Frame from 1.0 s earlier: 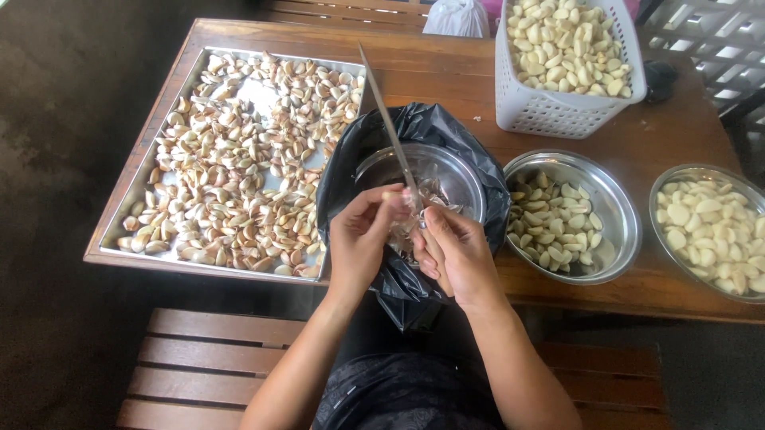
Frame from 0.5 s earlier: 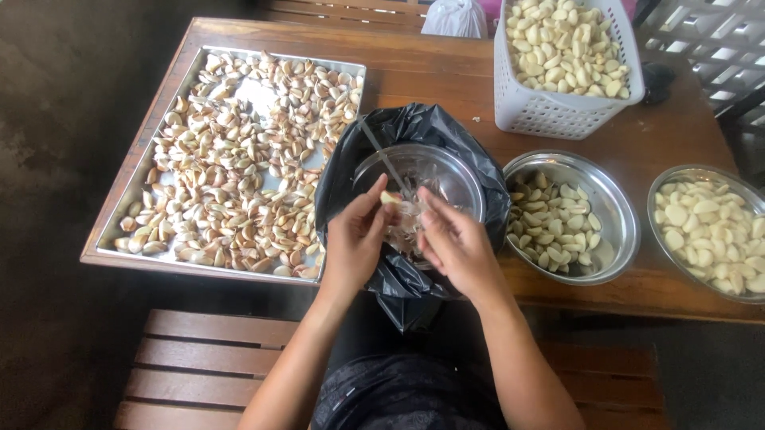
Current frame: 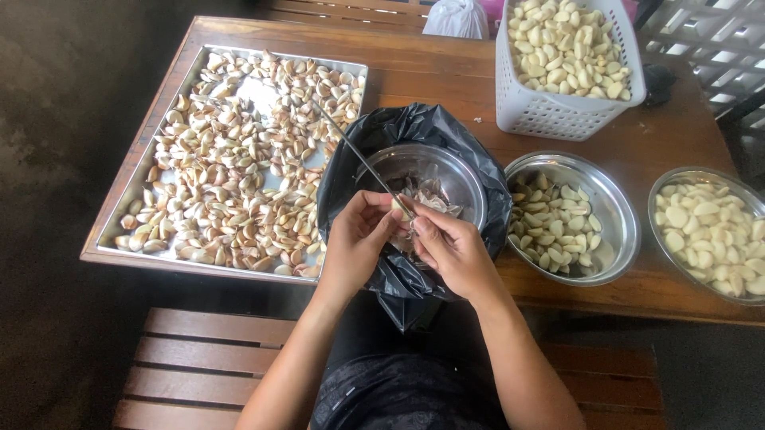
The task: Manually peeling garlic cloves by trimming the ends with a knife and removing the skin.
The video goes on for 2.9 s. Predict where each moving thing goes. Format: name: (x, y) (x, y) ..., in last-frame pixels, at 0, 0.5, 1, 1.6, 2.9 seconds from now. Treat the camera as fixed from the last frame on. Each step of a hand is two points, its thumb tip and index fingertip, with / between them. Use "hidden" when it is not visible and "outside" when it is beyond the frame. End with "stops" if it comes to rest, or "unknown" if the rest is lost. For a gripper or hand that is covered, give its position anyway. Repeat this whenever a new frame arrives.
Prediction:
long kitchen knife: (386, 188) (393, 182) (407, 174) (395, 185) (400, 197)
garlic clove: (400, 208) (403, 207) (398, 207) (390, 195) (391, 210)
left hand: (401, 215)/(399, 205) (402, 209)/(403, 195) (403, 207)/(402, 193) (391, 199)/(389, 181) (399, 217)/(385, 179)
right hand: (420, 223)/(401, 202) (425, 222)/(406, 198) (436, 212)/(419, 188) (422, 225)/(408, 201) (429, 230)/(407, 199)

